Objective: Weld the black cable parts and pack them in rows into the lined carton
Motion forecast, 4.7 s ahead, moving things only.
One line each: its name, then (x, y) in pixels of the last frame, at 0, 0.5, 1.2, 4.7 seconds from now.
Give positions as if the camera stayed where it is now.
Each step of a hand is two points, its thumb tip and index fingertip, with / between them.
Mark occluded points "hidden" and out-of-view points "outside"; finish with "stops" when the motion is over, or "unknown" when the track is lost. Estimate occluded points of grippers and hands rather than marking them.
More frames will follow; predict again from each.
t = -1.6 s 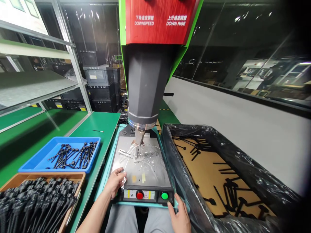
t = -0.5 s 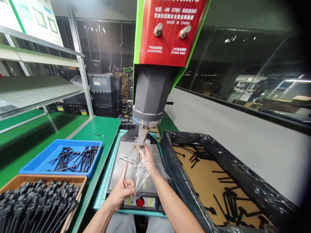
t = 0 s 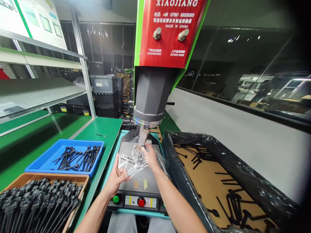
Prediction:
black cable part with round head: (144, 150) (148, 205) (141, 197) outside
clear plastic film sheet: (142, 162) (143, 167) (148, 158) (148, 158)
left hand: (130, 174)/(119, 156) (126, 181)/(119, 167) (140, 206)/(140, 195) (148, 193)/(146, 191)
right hand: (143, 148)/(143, 146) (142, 180)/(141, 185) (139, 201)/(140, 193) outside

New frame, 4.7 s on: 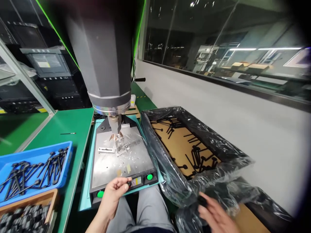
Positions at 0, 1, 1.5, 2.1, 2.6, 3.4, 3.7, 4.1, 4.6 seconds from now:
black cable part with round head: (202, 201) (131, 193) (136, 204) (134, 214) (111, 219) (121, 145) (118, 141) stops
clear plastic film sheet: (127, 143) (127, 143) (127, 143) (127, 143) (122, 154) (125, 154) (123, 152) stops
small black cap: (129, 184) (129, 191) (131, 190) hidden hidden hidden hidden hidden hidden
left hand: (128, 184)/(127, 181) (128, 193)/(127, 190) (130, 195)/(132, 190) (100, 165)/(96, 162) (103, 181)/(100, 164) (108, 176)/(106, 161) (108, 173)/(107, 159) (107, 170)/(106, 157) (107, 169)/(106, 157)
right hand: (198, 203)/(199, 196) (131, 197)/(133, 192) (132, 194)/(128, 188) (129, 203)/(127, 201) (98, 205)/(97, 203) (120, 147)/(120, 141) (118, 142)/(118, 137) (116, 139)/(117, 133) (116, 138)/(117, 134)

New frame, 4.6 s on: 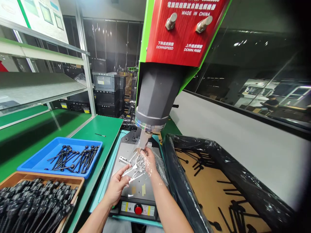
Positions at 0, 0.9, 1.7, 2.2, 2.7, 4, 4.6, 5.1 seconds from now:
clear plastic film sheet: (145, 165) (148, 167) (149, 167) (148, 166) (148, 166) (148, 166) (146, 171) (149, 170)
left hand: (130, 177)/(130, 165) (132, 174)/(128, 161) (134, 176)/(129, 158) (134, 180)/(130, 163) (110, 203)/(108, 186) (134, 178)/(131, 174) (142, 186)/(134, 165) (140, 182)/(131, 162)
right hand: (141, 151)/(142, 147) (153, 166)/(153, 159) (166, 175)/(170, 166) (167, 189)/(170, 182) (167, 212)/(173, 199) (169, 210)/(172, 199) (133, 176)/(135, 166) (142, 153)/(142, 147)

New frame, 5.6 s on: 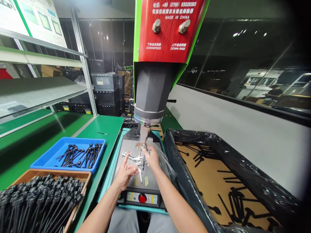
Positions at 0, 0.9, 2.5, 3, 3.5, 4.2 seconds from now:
black cable part with round head: (146, 156) (144, 187) hidden hidden hidden hidden
brown tray of black cable parts: (45, 201) (45, 201) (45, 201) (45, 201) (45, 201) (40, 218)
left hand: (137, 167)/(129, 153) (135, 191)/(132, 179) (45, 232)/(48, 228) outside outside outside
right hand: (143, 149)/(146, 149) (143, 192)/(144, 186) unknown

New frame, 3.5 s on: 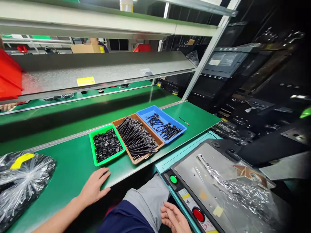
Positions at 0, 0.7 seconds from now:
left hand: (108, 186)/(111, 173) (98, 193)/(101, 176)
right hand: (165, 203)/(161, 200) (155, 142)/(154, 147)

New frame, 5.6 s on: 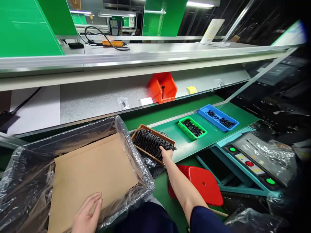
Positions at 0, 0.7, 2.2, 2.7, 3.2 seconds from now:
bunch of black cable parts: (164, 148) (159, 142) (102, 170) (23, 204) (8, 204)
left hand: (101, 203)/(101, 197) (100, 193)/(99, 192) (108, 199)/(102, 169) (61, 199)/(67, 187) (53, 194)/(58, 178)
right hand: (159, 145)/(168, 148) (149, 144)/(163, 142) (107, 173)/(109, 167) (49, 202)/(58, 183) (49, 193)/(51, 177)

